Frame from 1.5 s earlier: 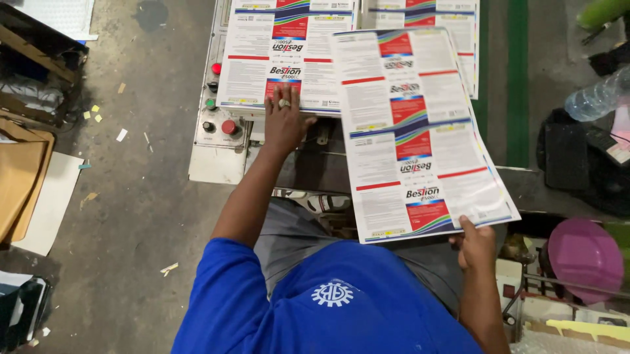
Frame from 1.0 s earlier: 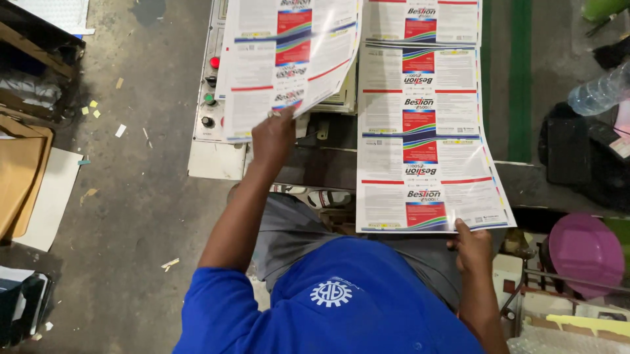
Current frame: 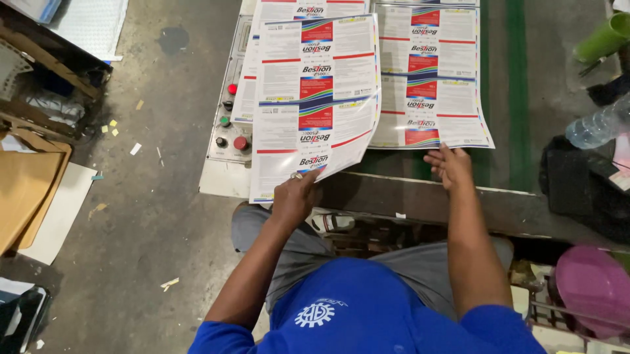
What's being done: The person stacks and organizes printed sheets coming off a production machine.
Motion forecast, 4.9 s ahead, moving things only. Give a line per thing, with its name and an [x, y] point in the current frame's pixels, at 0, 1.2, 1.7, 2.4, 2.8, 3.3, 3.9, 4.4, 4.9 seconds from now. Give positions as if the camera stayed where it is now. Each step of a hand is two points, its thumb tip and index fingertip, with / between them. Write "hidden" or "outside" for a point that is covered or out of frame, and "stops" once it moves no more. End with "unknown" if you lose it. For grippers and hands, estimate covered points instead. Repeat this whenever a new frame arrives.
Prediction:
printed Bestion label sheet: [422, 78] [431, 4] [431, 4] hidden hidden hidden hidden hidden hidden
printed Bestion label sheet: [316, 101] [432, 142] [427, 87] [429, 13] [429, 13] [429, 13] hidden hidden hidden
printed Bestion label sheet: hidden [314, 33] [311, 37] [325, 49] [372, 100] [436, 125] [429, 76] [440, 11] [440, 11]
printed Bestion label sheet: hidden hidden hidden hidden [297, 35] [297, 35] [312, 54] [373, 95] [439, 133]
left hand: [315, 185]/[318, 171] [317, 128]/[308, 102] [310, 128]/[308, 123] [331, 141]/[333, 127] [381, 188]/[376, 174] [313, 134]/[309, 112] [307, 135]/[309, 132] [396, 196]/[395, 182] [321, 130]/[314, 110]
right hand: [440, 147]/[438, 144] [473, 232]/[471, 228] [450, 162]/[449, 156] [415, 185]/[412, 174] [420, 190]/[418, 185] [468, 211]/[465, 204] [453, 158]/[451, 153] [412, 186]/[408, 183] [478, 226]/[475, 223]

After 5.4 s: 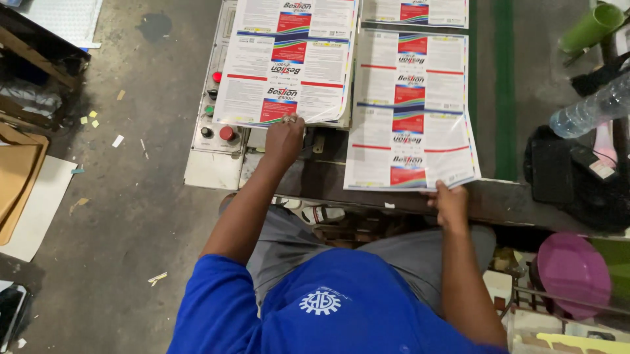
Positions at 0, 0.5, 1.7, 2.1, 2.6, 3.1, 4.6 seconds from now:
printed Bestion label sheet: [408, 109] [418, 11] [418, 11] [418, 11] hidden hidden hidden
printed Bestion label sheet: [292, 37] [291, 42] [411, 128] [415, 93] [429, 38] hidden hidden
printed Bestion label sheet: hidden hidden [295, 33] [299, 39] [352, 93] [405, 104] outside
printed Bestion label sheet: hidden hidden hidden hidden [273, 16] [273, 16] [308, 31]
left hand: [296, 127]/[297, 127] [298, 120]/[297, 118] [297, 125]/[294, 114] [293, 121]/[297, 116] [379, 210]/[387, 186] [307, 97]/[290, 63] [280, 90]/[283, 98]
right hand: [438, 181]/[435, 177] [428, 173]/[433, 164] [450, 213]/[446, 207] [443, 174]/[442, 170] [390, 185]/[385, 179] [460, 192]/[461, 185] [391, 176]/[386, 166]

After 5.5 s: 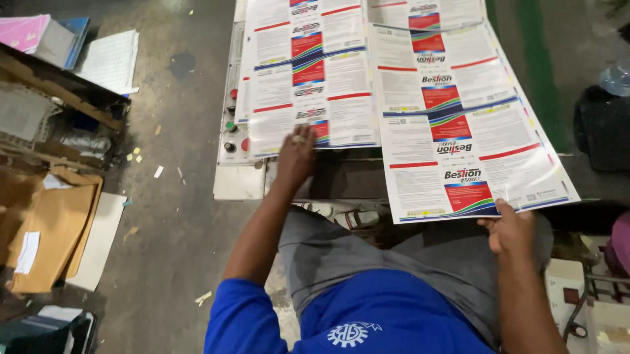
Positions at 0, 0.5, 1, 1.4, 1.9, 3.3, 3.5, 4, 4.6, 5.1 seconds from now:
printed Bestion label sheet: [445, 111] [427, 83] [429, 22] [429, 22] [429, 22] hidden hidden hidden hidden hidden
printed Bestion label sheet: [307, 57] [312, 84] [343, 104] [407, 130] [427, 128] hidden hidden hidden hidden hidden
printed Bestion label sheet: hidden hidden [285, 45] [285, 45] [295, 47] [437, 135] [440, 144] [436, 132] [446, 68] [446, 68]
printed Bestion label sheet: hidden hidden hidden hidden hidden [290, 65] [284, 72] [304, 75] [312, 95] [382, 120]
left hand: [306, 146]/[309, 129] [306, 171]/[309, 155] [358, 207]/[366, 187] [340, 164]/[336, 168] [290, 134]/[291, 124] [318, 136]/[296, 103] [294, 127]/[290, 111] [306, 157]/[304, 156] [315, 178]/[318, 162] [356, 178]/[355, 155]
right hand: [499, 200]/[503, 187] [455, 150]/[455, 142] [397, 211]/[394, 197] [459, 219]/[458, 211] [469, 210]/[467, 203] [492, 229]/[493, 219] [496, 233]/[495, 229] [468, 226]/[465, 218] [444, 163]/[446, 155] [448, 206]/[452, 194]

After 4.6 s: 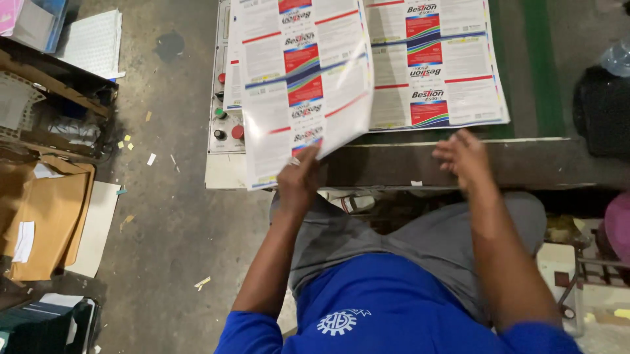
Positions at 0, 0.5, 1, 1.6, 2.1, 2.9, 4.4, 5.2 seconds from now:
printed Bestion label sheet: [303, 75] [383, 96] [439, 122] [427, 71] [450, 28] [450, 28] hidden hidden
printed Bestion label sheet: hidden [278, 23] [283, 14] [303, 58] [368, 98] [438, 120] [424, 4] hidden
printed Bestion label sheet: hidden hidden hidden hidden [276, 19] [276, 23] [433, 122] [423, 87]
printed Bestion label sheet: hidden hidden hidden hidden hidden hidden [288, 7] [290, 51]
left hand: [314, 162]/[316, 146] [358, 160]/[356, 136] [294, 107]/[294, 94] [314, 150]/[315, 139] [399, 204]/[409, 181] [286, 108]/[286, 103] [320, 115]/[297, 83] [309, 142]/[307, 138]
right hand: [452, 138]/[455, 129] [456, 183]/[460, 170] [502, 209]/[508, 199] [474, 135]/[475, 130] [422, 191]/[418, 181] [506, 212]/[506, 203] [510, 213]/[513, 205] [471, 162]/[471, 157]

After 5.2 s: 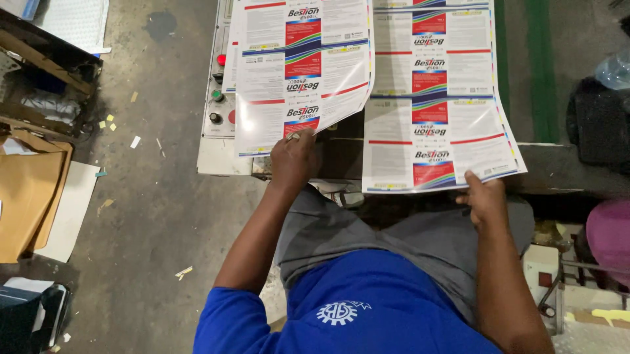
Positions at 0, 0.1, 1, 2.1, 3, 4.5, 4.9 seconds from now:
printed Bestion label sheet: [429, 96] [428, 92] [477, 15] hidden hidden hidden hidden
printed Bestion label sheet: [303, 48] [304, 50] [422, 119] [433, 95] hidden hidden hidden
printed Bestion label sheet: hidden hidden [306, 2] [307, 47] [482, 121] [420, 64] [420, 64]
printed Bestion label sheet: hidden hidden hidden hidden outside [326, 100] [383, 122]
left hand: [313, 140]/[312, 136] [310, 140]/[310, 132] [332, 109]/[323, 82] [313, 137]/[313, 136] [409, 116]/[410, 100] [367, 199]/[369, 184] [353, 151]/[352, 136]
right hand: [468, 174]/[468, 169] [470, 170]/[467, 166] [492, 218]/[495, 210] [474, 165]/[471, 160] [539, 220]/[540, 207] [414, 209]/[411, 195] [457, 213]/[453, 208]

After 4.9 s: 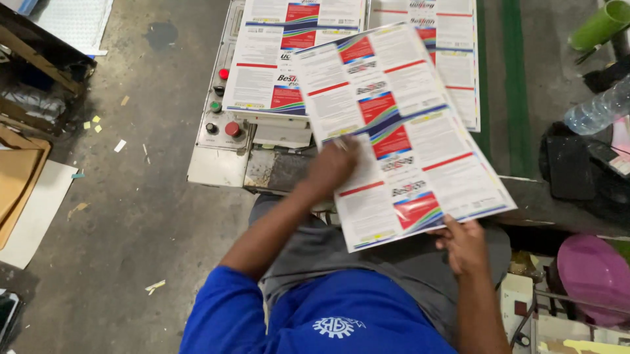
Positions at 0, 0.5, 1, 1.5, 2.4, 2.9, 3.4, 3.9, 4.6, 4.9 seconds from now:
printed Bestion label sheet: [386, 125] [447, 149] [420, 110] [438, 1] [438, 1] [438, 1] [438, 1] hidden hidden hidden
printed Bestion label sheet: [300, 27] [306, 23] [303, 55] [330, 83] [385, 117] [433, 132] [433, 100] [430, 51] outside outside
printed Bestion label sheet: hidden hidden hidden hidden [308, 11] [302, 24] [306, 48] [305, 58] [413, 105] [432, 131]
left hand: [349, 156]/[349, 142] [300, 111]/[301, 100] [304, 144]/[301, 142] [342, 183]/[353, 163] [328, 114]/[321, 89] [299, 117]/[302, 112] [299, 141]/[303, 128] [290, 138]/[293, 125] [344, 172]/[344, 158] [309, 149]/[305, 128]
right hand: [447, 216]/[443, 212] [484, 244]/[481, 237] [448, 186]/[443, 182] [420, 197]/[416, 185] [457, 203]/[462, 192] [491, 223]/[495, 215] [487, 171]/[490, 166] [464, 129]/[462, 128] [453, 197]/[454, 190] [471, 212]/[471, 206]

